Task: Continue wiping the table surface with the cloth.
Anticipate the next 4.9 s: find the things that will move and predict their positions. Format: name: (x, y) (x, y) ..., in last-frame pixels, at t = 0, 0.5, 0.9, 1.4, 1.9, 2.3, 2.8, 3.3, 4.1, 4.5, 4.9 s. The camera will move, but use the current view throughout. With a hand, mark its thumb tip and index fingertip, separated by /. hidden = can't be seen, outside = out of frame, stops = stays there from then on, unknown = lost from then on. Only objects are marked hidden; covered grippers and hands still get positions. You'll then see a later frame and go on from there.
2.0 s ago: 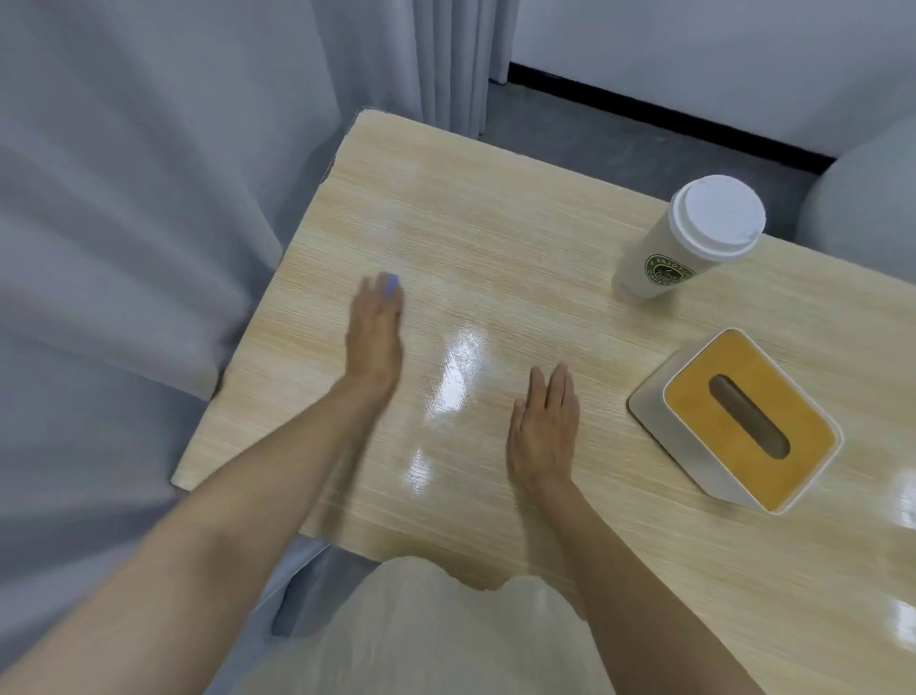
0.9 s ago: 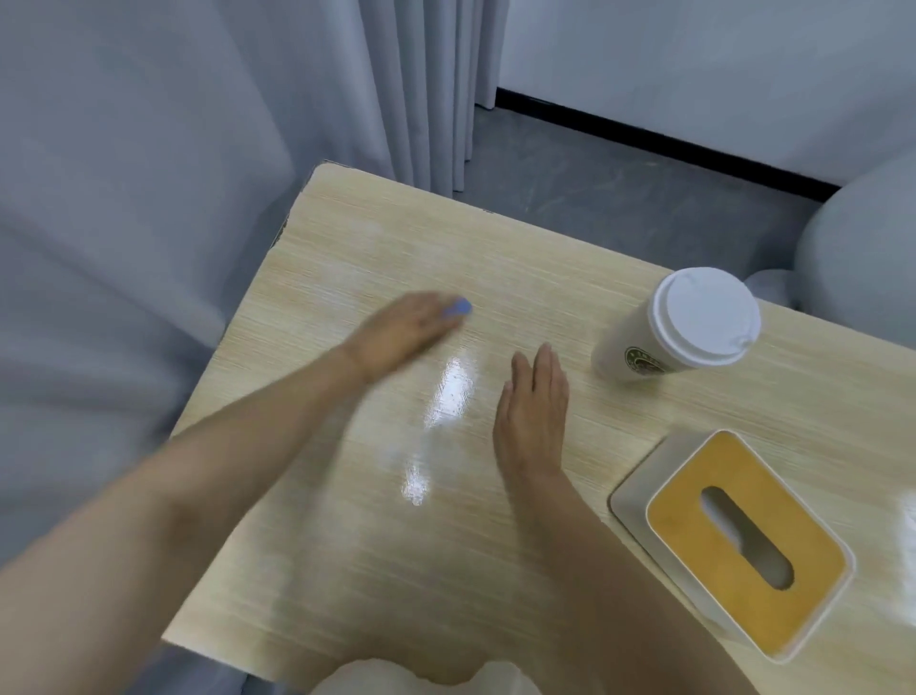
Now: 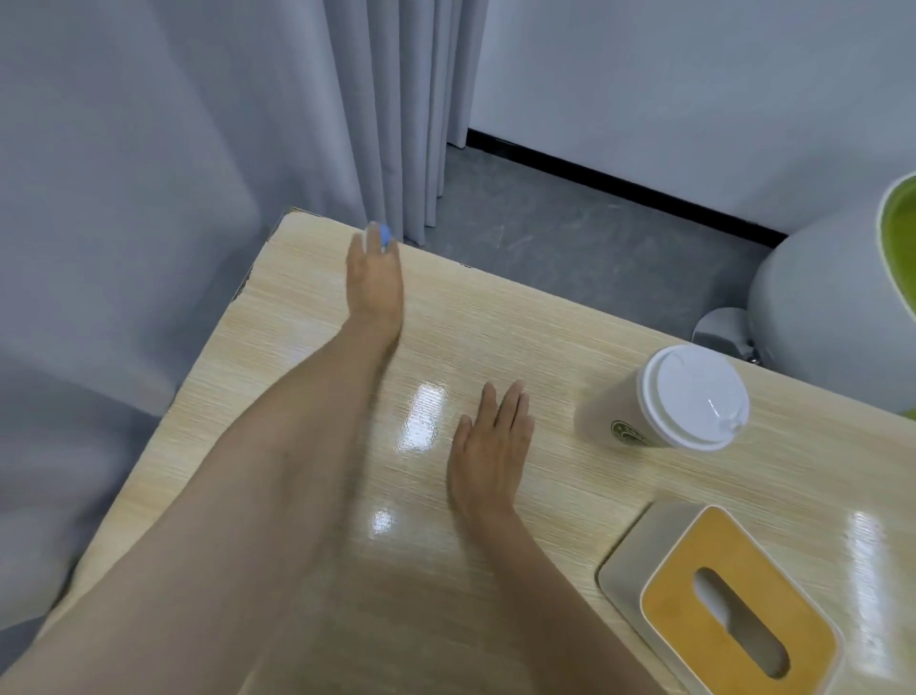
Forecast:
white and blue cloth: (379, 238) (323, 233) (303, 247) (420, 396) (375, 396) (311, 383) (310, 459) (302, 534) (259, 581) (248, 612) (226, 624)
left hand: (390, 242)/(394, 239) (349, 245)/(341, 235) (324, 277)/(324, 276) (412, 425)/(433, 403) (382, 429)/(394, 390) (317, 413)/(326, 380) (329, 490)/(330, 460) (285, 520)/(307, 504) (265, 560)/(278, 553) (255, 575)/(273, 566) (233, 587)/(246, 571)
right hand: (472, 414)/(496, 380) (434, 409)/(454, 382) (417, 417)/(440, 392) (429, 445)/(453, 406) (410, 492)/(433, 444) (413, 502)/(435, 460) (398, 540)/(416, 486) (307, 548)/(305, 544) (274, 572)/(292, 570) (278, 594)/(268, 596) (253, 608)/(255, 621)

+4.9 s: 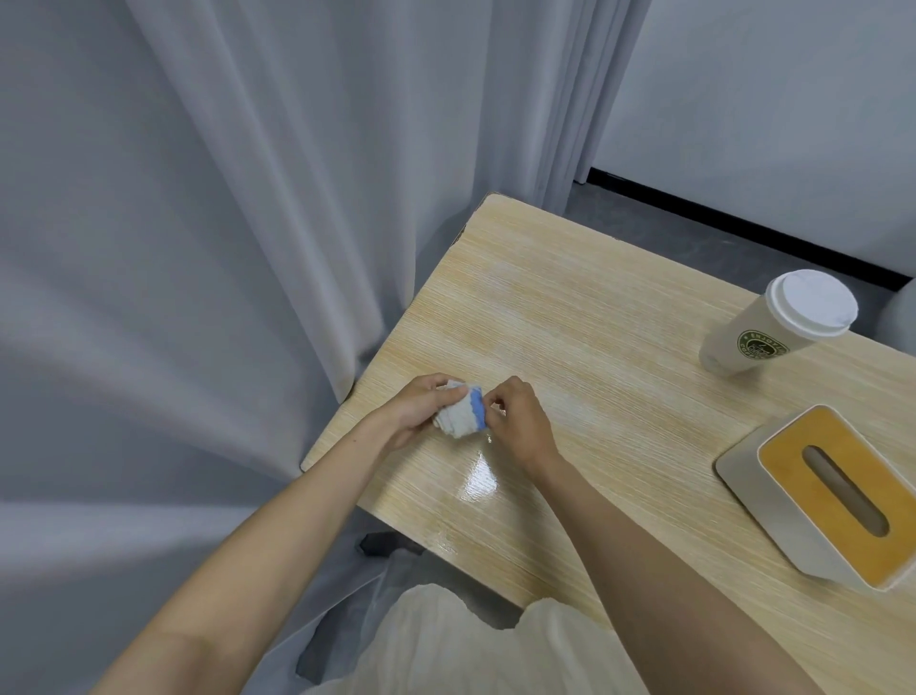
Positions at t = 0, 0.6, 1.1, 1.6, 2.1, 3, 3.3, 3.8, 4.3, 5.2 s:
white and blue cloth: (462, 413) (473, 391) (515, 380) (517, 330) (441, 281) (493, 351) (418, 316) (389, 343) (403, 390) (350, 463)
left hand: (470, 391)/(471, 391) (465, 412)/(478, 399) (528, 405)/(524, 392) (521, 350)/(530, 328) (466, 307)/(457, 302) (513, 377)/(509, 357) (430, 337)/(431, 325) (419, 365)/(415, 356) (438, 404)/(435, 389) (354, 487)/(365, 466)
right hand: (483, 403)/(483, 411) (554, 409)/(553, 424) (556, 410)/(554, 415) (562, 405)/(551, 408) (580, 398)/(579, 404) (555, 415)/(551, 426) (570, 431)/(565, 441) (552, 450)/(549, 457) (535, 480)/(537, 489) (527, 519)/(530, 526)

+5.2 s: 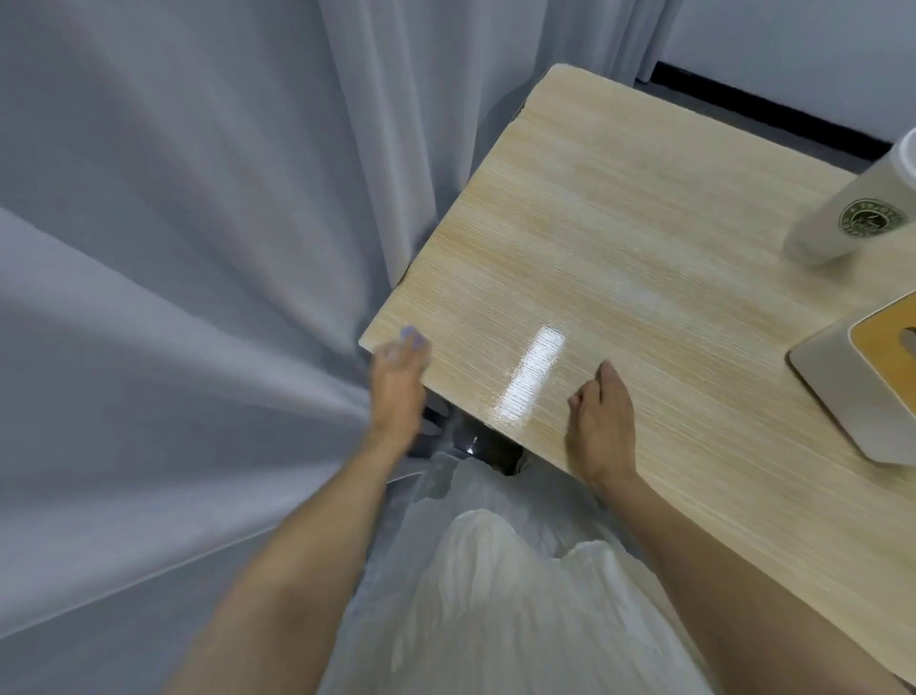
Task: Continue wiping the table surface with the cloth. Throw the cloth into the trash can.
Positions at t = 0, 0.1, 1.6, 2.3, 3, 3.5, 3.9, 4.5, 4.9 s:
white and blue cloth: (408, 340) (491, 381) (660, 439) (629, 404) (656, 433) outside outside outside outside
left hand: (413, 361)/(422, 344) (482, 415)/(506, 391) (659, 471)/(672, 462) (621, 410)/(633, 393) (642, 460)/(659, 434) outside outside outside outside
right hand: (583, 399)/(585, 407) (583, 406)/(585, 412) (706, 522)/(709, 521) (720, 558)/(718, 577) (730, 586)/(741, 602) outside outside outside outside

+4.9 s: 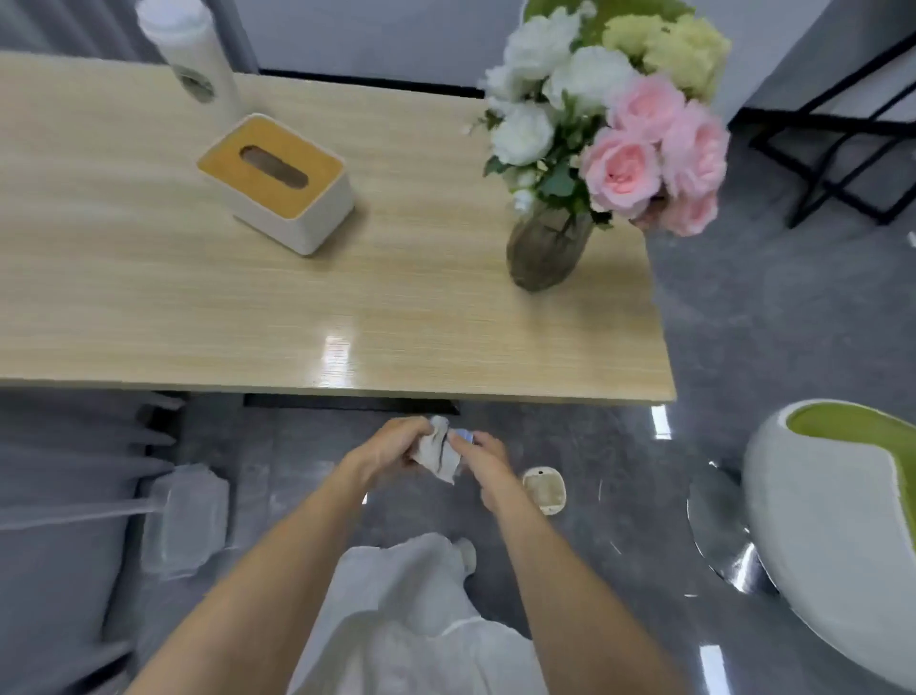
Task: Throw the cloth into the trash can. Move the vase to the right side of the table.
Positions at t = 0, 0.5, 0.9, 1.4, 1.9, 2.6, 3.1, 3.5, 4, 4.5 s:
white and blue cloth: (439, 449) (135, 502) (85, 583) (164, 590) (180, 568) (159, 582) (159, 582) (159, 582) hidden hidden
left hand: (433, 432)/(437, 438) (103, 516)/(96, 503) (57, 578)/(47, 577) (146, 605)/(134, 599) (168, 585)/(161, 581) (140, 601)/(133, 607) outside outside (80, 286)/(100, 274) (424, 245)/(427, 227)
right hand: (448, 438)/(452, 441) (147, 497)/(150, 493) (103, 583)/(92, 578) (176, 586)/(172, 586) (185, 565)/(182, 560) (172, 563)/(176, 559) outside outside (192, 283)/(184, 289) (461, 279)/(478, 273)

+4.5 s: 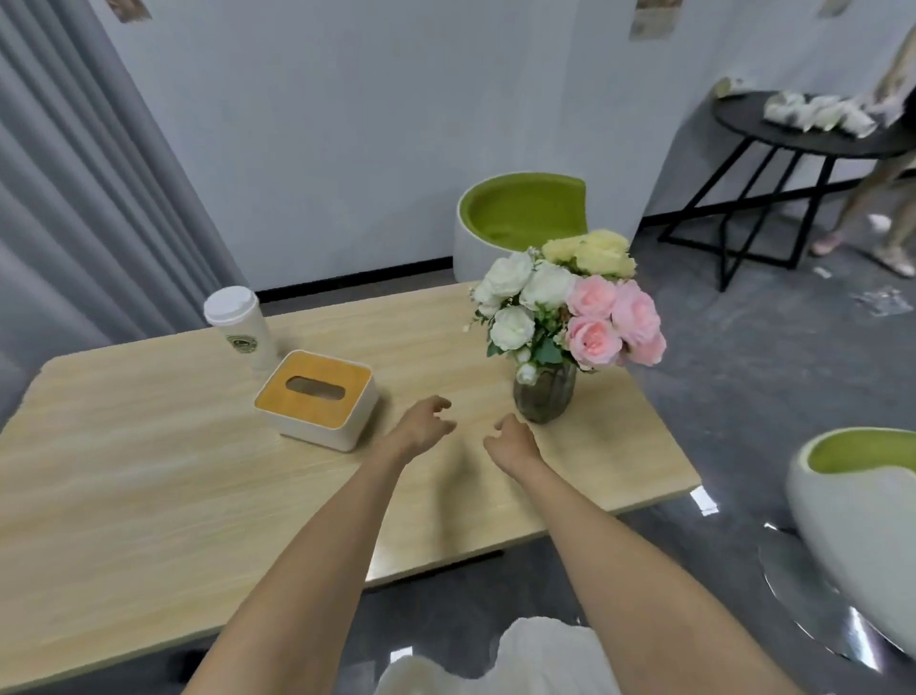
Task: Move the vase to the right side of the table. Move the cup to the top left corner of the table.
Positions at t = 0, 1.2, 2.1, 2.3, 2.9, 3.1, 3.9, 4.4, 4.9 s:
glass vase with roses: (545, 387) (545, 387) (561, 357) (565, 352) (566, 343) stops
white lidded coffee cup: (243, 331) (243, 331) (243, 331) (243, 331) (243, 331) (243, 331) (243, 331) (243, 331) (217, 328)
left hand: (452, 421)/(447, 404) (524, 405)/(507, 366) (552, 378)/(542, 341) (557, 370)/(548, 333) (555, 361)/(542, 324) (535, 368)/(525, 341) (276, 380)/(261, 352) (219, 362)/(205, 355) (210, 351)/(194, 322)
right hand: (488, 439)/(498, 427) (538, 418)/(592, 400) (555, 391)/(587, 364) (561, 383)/(591, 356) (561, 374)/(590, 343) (544, 390)/(591, 363) (322, 379)/(341, 359) (271, 347)/(283, 324) (214, 339)/(229, 315)

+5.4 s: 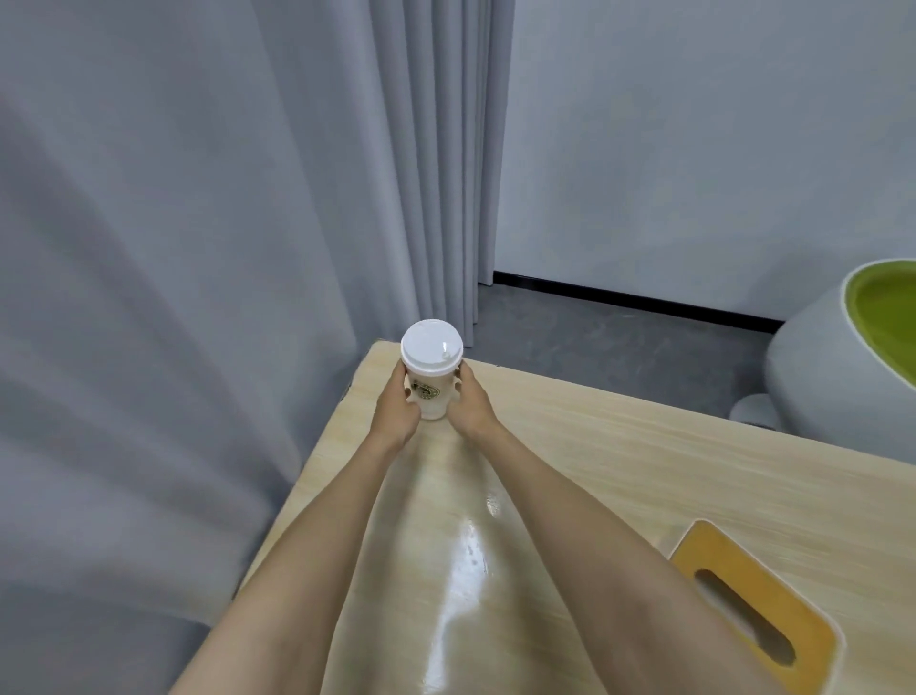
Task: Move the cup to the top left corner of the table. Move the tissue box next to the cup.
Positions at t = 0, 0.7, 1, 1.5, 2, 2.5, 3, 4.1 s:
white tissue box with wooden lid: (751, 613) (751, 613) (751, 613) (751, 613) (738, 626) (710, 644) (479, 563) (358, 495)
left hand: (411, 407)/(413, 354) (409, 385)/(402, 343) (403, 405)/(384, 371) (490, 457)/(490, 413) (677, 581)/(660, 550) (627, 629)/(663, 646) (398, 567)/(400, 557) (289, 505)/(299, 487)
right hand: (441, 403)/(449, 362) (441, 394)/(441, 343) (450, 400)/(463, 358) (557, 466)/(564, 418) (799, 675)/(877, 660) outside/(777, 643) (546, 595)/(536, 551) (395, 524)/(412, 484)

